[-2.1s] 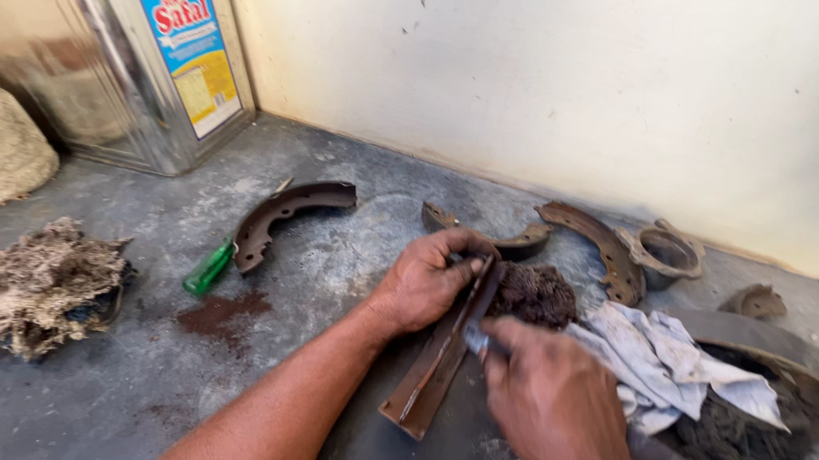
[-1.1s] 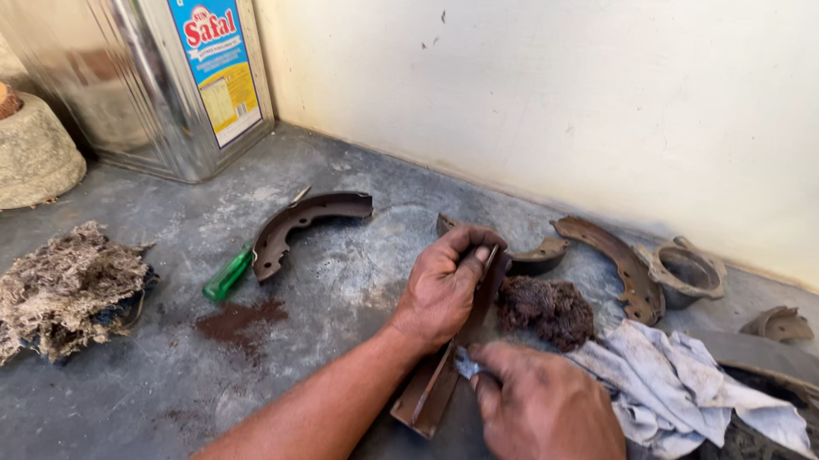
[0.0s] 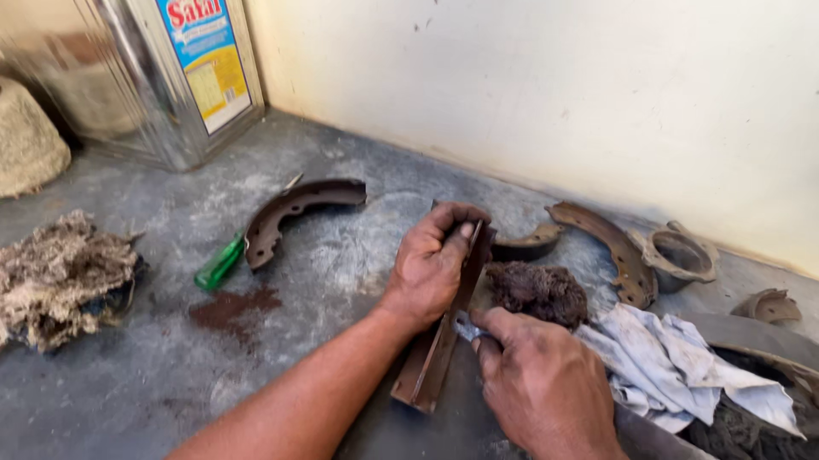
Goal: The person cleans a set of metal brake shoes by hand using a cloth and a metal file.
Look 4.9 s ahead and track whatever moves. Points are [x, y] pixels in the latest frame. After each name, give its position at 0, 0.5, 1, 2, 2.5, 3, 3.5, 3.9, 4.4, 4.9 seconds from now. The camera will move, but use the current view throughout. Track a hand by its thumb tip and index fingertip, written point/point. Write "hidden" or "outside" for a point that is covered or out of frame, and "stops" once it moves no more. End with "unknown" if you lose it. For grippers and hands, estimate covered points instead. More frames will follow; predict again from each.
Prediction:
flat metal hacksaw blade (file): [470, 330] [461, 351] [463, 349] [455, 356] [465, 344] [457, 364] [459, 354] [451, 363] [459, 343] [447, 369]
right hand: [482, 350]/[483, 329] [476, 357]/[471, 332] [471, 368]/[466, 339] [464, 370]/[459, 341] [483, 366]/[483, 342] [473, 369]/[468, 346] [469, 377]/[464, 352] [467, 374]/[459, 339] [476, 365]/[475, 339] [463, 373]/[457, 342]

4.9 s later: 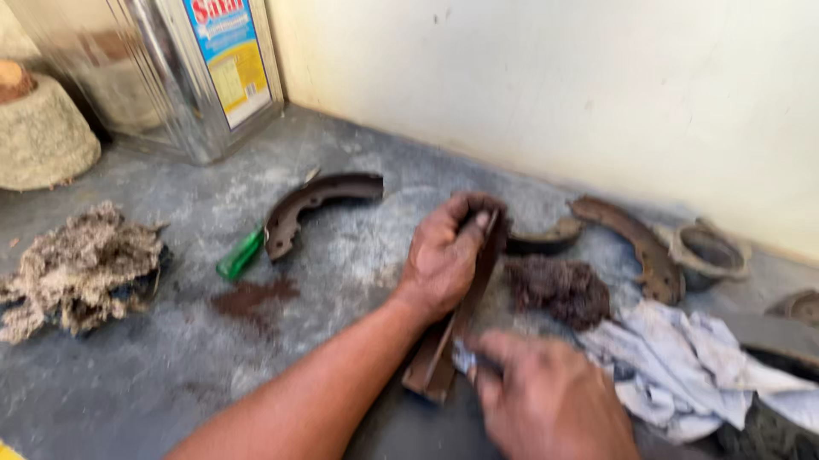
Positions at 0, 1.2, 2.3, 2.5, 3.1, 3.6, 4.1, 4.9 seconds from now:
rusty curved brake shoe: [461, 313] [495, 281] [487, 282] [489, 279] [487, 282] [490, 284] [497, 283] [496, 315]
flat metal hacksaw blade (file): [466, 359] [520, 321] [489, 346] [496, 328] [498, 333] [496, 344] [491, 354] [549, 311]
left hand: [486, 218]/[501, 211] [526, 217]/[519, 181] [517, 212]/[508, 175] [518, 211]/[513, 174] [516, 214]/[513, 184] [523, 216]/[519, 185] [531, 221]/[526, 186] [529, 230]/[520, 226]
right hand: [482, 363]/[476, 333] [533, 349]/[523, 302] [506, 354]/[497, 321] [517, 355]/[502, 323] [517, 358]/[498, 323] [516, 376]/[501, 340] [513, 371]/[488, 332] [560, 334]/[554, 300]

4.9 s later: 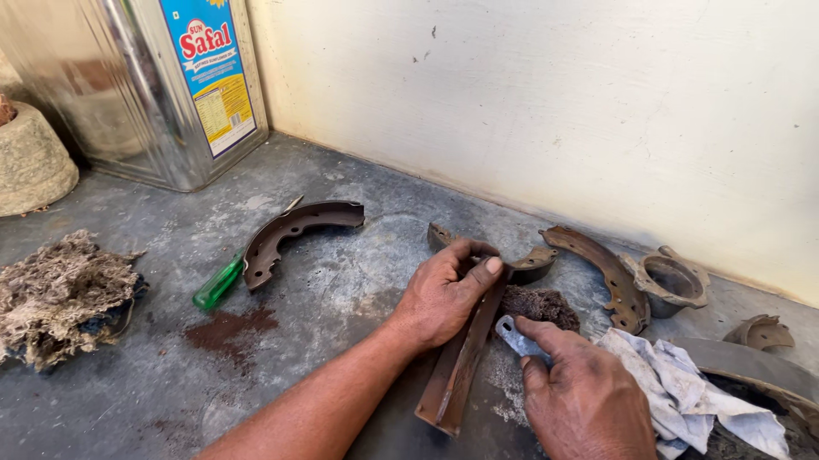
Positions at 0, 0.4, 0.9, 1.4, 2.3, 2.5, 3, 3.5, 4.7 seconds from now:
rusty curved brake shoe: [470, 345] [466, 357] [466, 360] [467, 357] [463, 362] stops
flat metal hacksaw blade (file): [520, 340] [516, 342] [498, 361] [514, 347] [494, 373] [494, 367] [513, 354] [507, 363] [492, 374]
left hand: [498, 264]/[491, 258] [508, 290]/[506, 284] stops
right hand: [530, 363]/[524, 329] [523, 359]/[519, 324] [509, 373]/[501, 334] [522, 367]/[518, 335] [515, 391]/[496, 348] [513, 394]/[497, 354] [529, 388]/[518, 354] [519, 387]/[510, 354] [507, 395]/[492, 362]

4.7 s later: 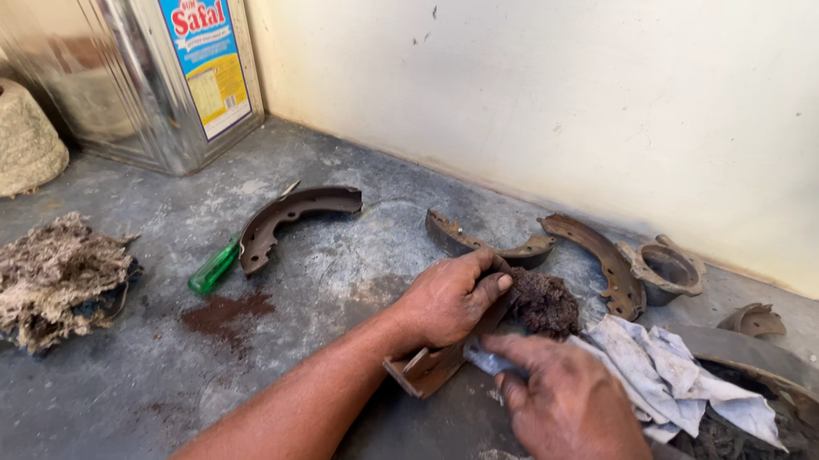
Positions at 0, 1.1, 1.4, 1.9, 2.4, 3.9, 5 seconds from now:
rusty curved brake shoe: [457, 348] [453, 347] [453, 348] [442, 358] [450, 351] [451, 346] [446, 350]
flat metal hacksaw blade (file): [490, 360] [501, 359] [490, 362] [576, 315] [713, 344] [638, 227] [608, 239]
left hand: [509, 281]/[502, 274] [506, 280]/[501, 273] [508, 281]/[500, 276] [489, 297]/[480, 288] [488, 299]/[484, 285] [494, 297]/[487, 287] [500, 287]/[501, 285]
right hand: [505, 381]/[490, 349] [511, 383]/[496, 350] [502, 385]/[489, 348] [594, 354]/[595, 291] [733, 324]/[731, 269] [538, 314]/[533, 311] [496, 318]/[508, 300]

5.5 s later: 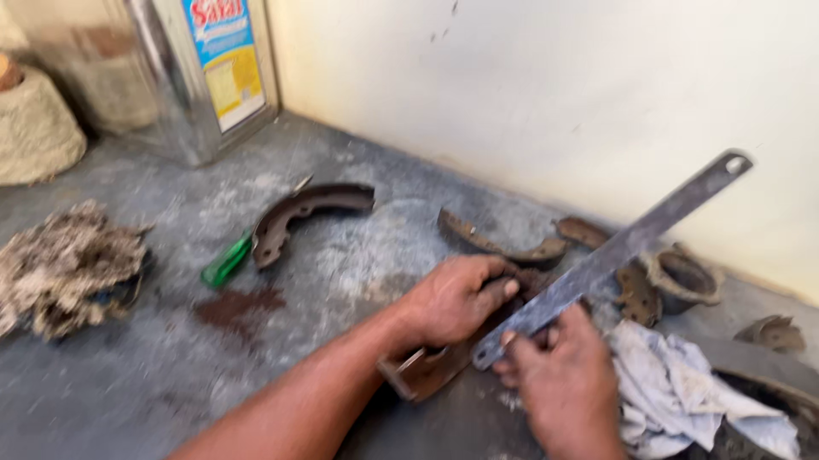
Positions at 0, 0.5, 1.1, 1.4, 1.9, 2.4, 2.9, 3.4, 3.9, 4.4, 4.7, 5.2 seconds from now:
flat metal hacksaw blade (file): [612, 258] [608, 257] [618, 264] [578, 300] [559, 303] [630, 293] [638, 271] [607, 268] [603, 267] [614, 265] [611, 261] [639, 272]
right hand: [506, 329]/[516, 309] [502, 327]/[510, 308] [510, 342]/[509, 330] [536, 337]/[530, 322] [551, 322]/[543, 320] [540, 319]/[541, 310] [520, 315]/[527, 322] [510, 309]/[509, 309] [501, 319]/[504, 320] [499, 323]/[504, 309] [497, 325]/[501, 309] [527, 321]/[527, 308]

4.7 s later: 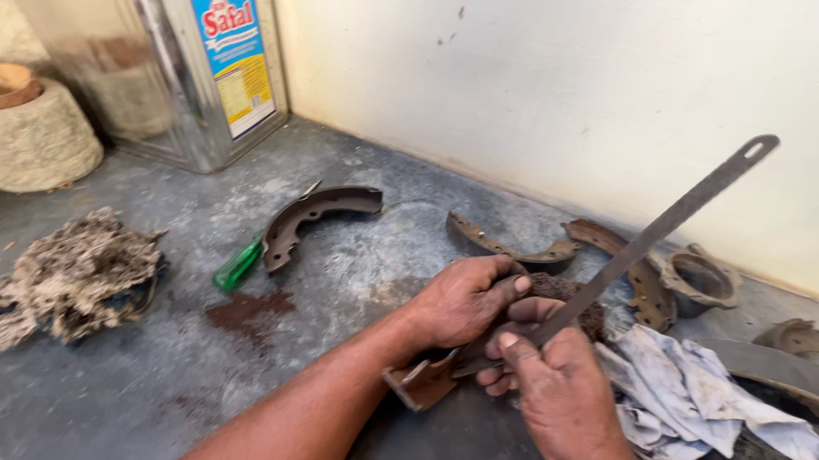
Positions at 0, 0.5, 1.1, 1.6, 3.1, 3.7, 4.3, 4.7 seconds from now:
flat metal hacksaw blade (file): [621, 262] [649, 273] [643, 259] [637, 265] [617, 262] [634, 252] [649, 276] [652, 283]
right hand: [506, 327]/[509, 311] [536, 323]/[536, 309] [531, 321]/[536, 314] [519, 329]/[521, 320] [513, 327]/[514, 316] [519, 332]/[520, 320] [531, 329]/[533, 322] [529, 331]/[529, 318]

